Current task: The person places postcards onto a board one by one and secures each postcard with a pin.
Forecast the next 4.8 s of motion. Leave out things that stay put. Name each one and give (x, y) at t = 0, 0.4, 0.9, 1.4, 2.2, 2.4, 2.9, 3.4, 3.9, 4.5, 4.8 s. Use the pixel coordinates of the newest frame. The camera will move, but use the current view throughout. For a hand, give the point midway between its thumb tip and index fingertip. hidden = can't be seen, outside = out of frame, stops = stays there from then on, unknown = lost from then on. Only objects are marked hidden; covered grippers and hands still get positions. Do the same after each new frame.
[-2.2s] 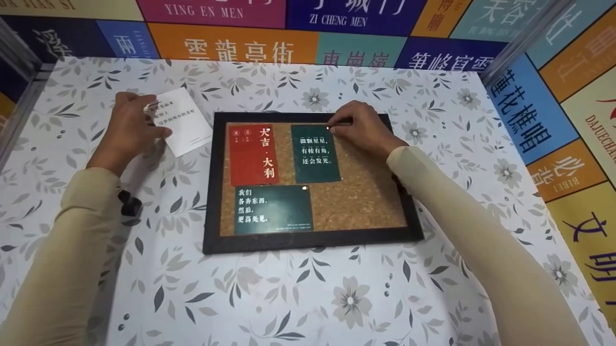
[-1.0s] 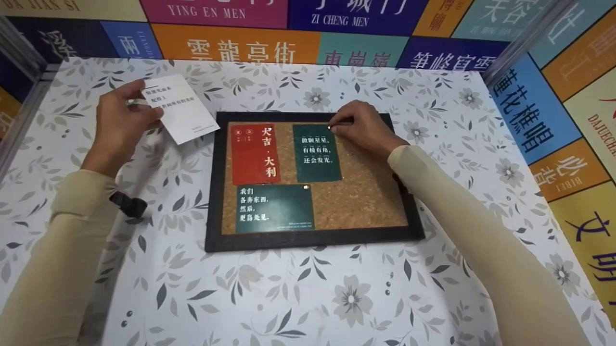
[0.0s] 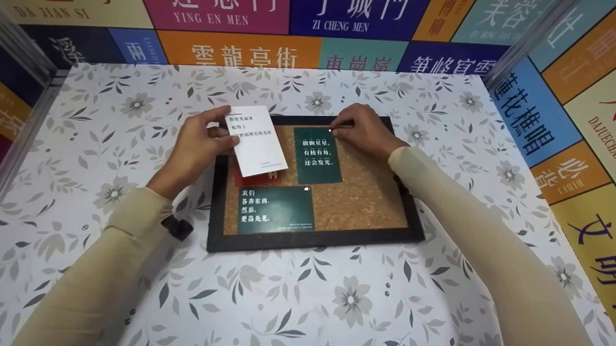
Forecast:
white postcard with black text: (256, 140) (280, 152) (301, 164) (321, 173) (350, 185) (355, 187) (360, 189) (360, 190) (365, 192) stops
left hand: (241, 119) (265, 132) (288, 144) (309, 152) (340, 162) (344, 163) (350, 165) (350, 168) (352, 171) (355, 179) (356, 179)

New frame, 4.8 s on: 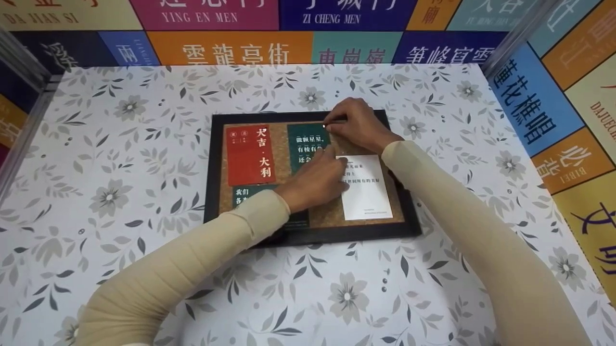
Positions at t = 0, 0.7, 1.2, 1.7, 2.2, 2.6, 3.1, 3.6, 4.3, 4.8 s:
left hand: (351, 174) (352, 182) (353, 187) stops
right hand: (330, 121) (330, 122) (330, 121) (333, 124) (343, 145) (352, 155) (368, 165) (375, 173) (387, 202) (389, 219)

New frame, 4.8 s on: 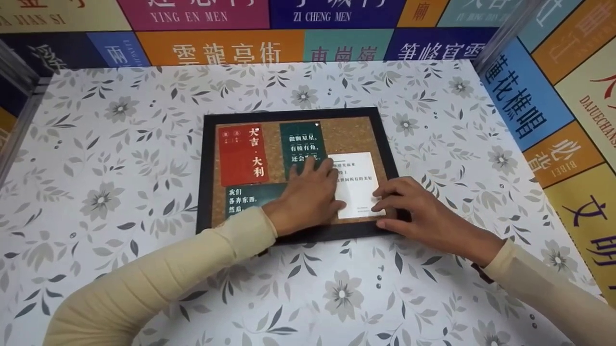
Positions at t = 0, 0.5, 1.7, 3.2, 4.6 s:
small push pin: hidden hidden hidden (380, 220) (375, 171)
right hand: (382, 215) (381, 234) (384, 261) (386, 219) (382, 170)

